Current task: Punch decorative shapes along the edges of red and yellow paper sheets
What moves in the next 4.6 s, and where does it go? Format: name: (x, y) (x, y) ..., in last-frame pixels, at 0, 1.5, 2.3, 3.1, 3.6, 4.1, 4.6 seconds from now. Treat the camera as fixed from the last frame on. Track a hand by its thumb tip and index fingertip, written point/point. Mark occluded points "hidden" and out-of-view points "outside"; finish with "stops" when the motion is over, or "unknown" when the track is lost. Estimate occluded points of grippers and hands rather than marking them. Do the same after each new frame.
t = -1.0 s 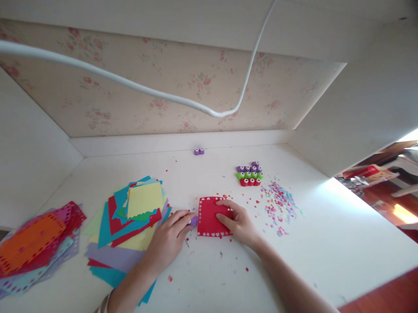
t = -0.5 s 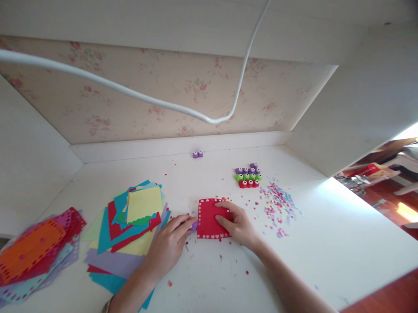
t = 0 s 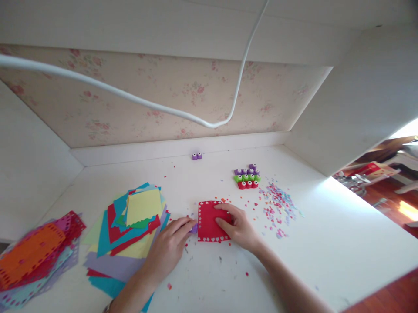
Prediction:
small purple craft punch: (195, 229) (196, 234) (196, 232) (197, 237) (177, 224) (197, 237) (249, 164)
left hand: (187, 232)/(196, 221) (188, 241)/(196, 232) (197, 232)/(199, 224) (201, 230)/(198, 235) (178, 229)/(179, 219) (193, 243)/(193, 225) (193, 245)/(196, 236)
right hand: (219, 219)/(215, 209) (217, 233)/(207, 220) (217, 233)/(206, 220) (216, 235)/(208, 224) (217, 236)/(209, 224) (203, 245)/(193, 239) (249, 162)/(250, 158)

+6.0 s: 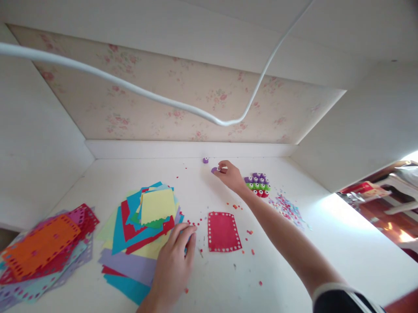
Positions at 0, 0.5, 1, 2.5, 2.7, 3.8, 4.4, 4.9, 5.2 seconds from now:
red paper sheet with punched border: (223, 231) (223, 231) (223, 231) (232, 234) (232, 234) (225, 234) stops
small purple craft punch: (216, 170) (203, 238) (206, 239) (211, 242) (212, 242) (216, 246) (217, 246) (217, 246) (221, 246)
left hand: (193, 236)/(196, 230) (201, 244)/(201, 225) (202, 244)/(206, 233) (206, 247)/(209, 235) (206, 247)/(210, 236) (212, 252)/(215, 240) (212, 253)/(215, 240) (212, 253)/(216, 239) (218, 246)/(217, 239)
right hand: (216, 172)/(217, 165) (207, 243)/(201, 229) (236, 228)/(233, 220) (242, 217)/(235, 218) (241, 218)/(234, 218) (229, 254)/(222, 229) (226, 254)/(221, 229) stops

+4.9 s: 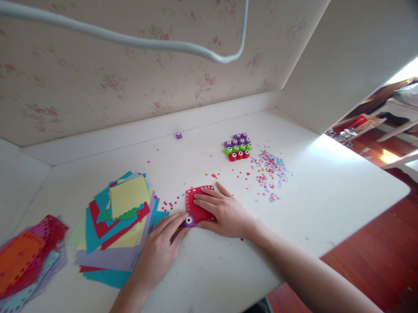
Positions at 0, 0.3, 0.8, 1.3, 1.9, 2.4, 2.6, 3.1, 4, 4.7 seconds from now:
small purple craft punch: (188, 222) (189, 221) (191, 223) (187, 224) (179, 227) (202, 217) (224, 147) (232, 133) (230, 139) (230, 139)
left hand: (186, 228)/(189, 215) (187, 222)/(189, 214) (193, 216)/(194, 209) (193, 220)/(191, 216) (176, 235)/(172, 215) (190, 247)/(189, 227) (185, 243)/(191, 233) (181, 241)/(191, 236) (181, 241)/(191, 233) (190, 248)/(199, 229)
right hand: (198, 226)/(193, 203) (197, 227)/(192, 203) (198, 228)/(191, 204) (197, 229)/(192, 204) (193, 243)/(186, 215) (206, 218)/(201, 213) (225, 146)/(226, 145) (228, 133)/(228, 134) (179, 138)/(175, 132) (177, 142)/(173, 139)

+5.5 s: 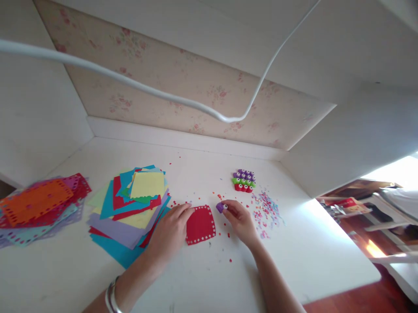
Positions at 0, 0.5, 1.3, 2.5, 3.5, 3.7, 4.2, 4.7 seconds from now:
red paper sheet with punched border: (199, 224) (196, 225) (194, 228) (194, 214) (197, 211) (194, 214) (195, 215) (196, 224)
small purple craft punch: (221, 207) (217, 211) (216, 215) (218, 210) (218, 208) stops
left hand: (182, 218)/(195, 210) (189, 225)/(192, 203) (187, 223)/(191, 205) (187, 214)/(190, 207) (187, 216)/(190, 210) (187, 211)/(186, 208) (187, 214)/(189, 209) (189, 219)/(192, 213)
right hand: (225, 210)/(223, 204) (222, 212)/(216, 207) (217, 214)/(214, 213) (221, 209)/(218, 207) (223, 208)/(219, 205) (222, 209)/(219, 206) (220, 211)/(216, 209) (221, 209)/(216, 204)

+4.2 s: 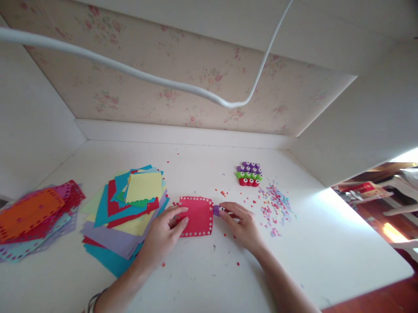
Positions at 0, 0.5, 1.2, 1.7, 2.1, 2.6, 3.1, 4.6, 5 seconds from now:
red paper sheet with punched border: (196, 217) (198, 226) (198, 235) (193, 212) (190, 206) (193, 208) (196, 212) (192, 215) (196, 220)
left hand: (186, 217)/(188, 210) (188, 222)/(192, 214) (191, 223)/(196, 221) (182, 212)/(185, 204) (179, 210)/(178, 198) (181, 213)/(181, 200) (184, 215)/(184, 204) (186, 220)/(188, 204) (189, 225)/(196, 215)

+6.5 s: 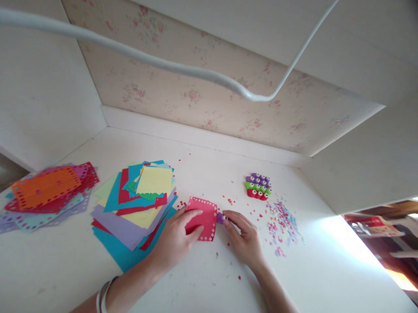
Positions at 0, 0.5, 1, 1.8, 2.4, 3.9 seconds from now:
small purple craft punch: (221, 218) (220, 219) (219, 218) (214, 221) (211, 220) (254, 211)
right hand: (226, 222)/(221, 215) (226, 222)/(221, 216) (225, 223)/(220, 216) (219, 226)/(214, 220) (215, 228)/(207, 227) (256, 212)/(253, 206)

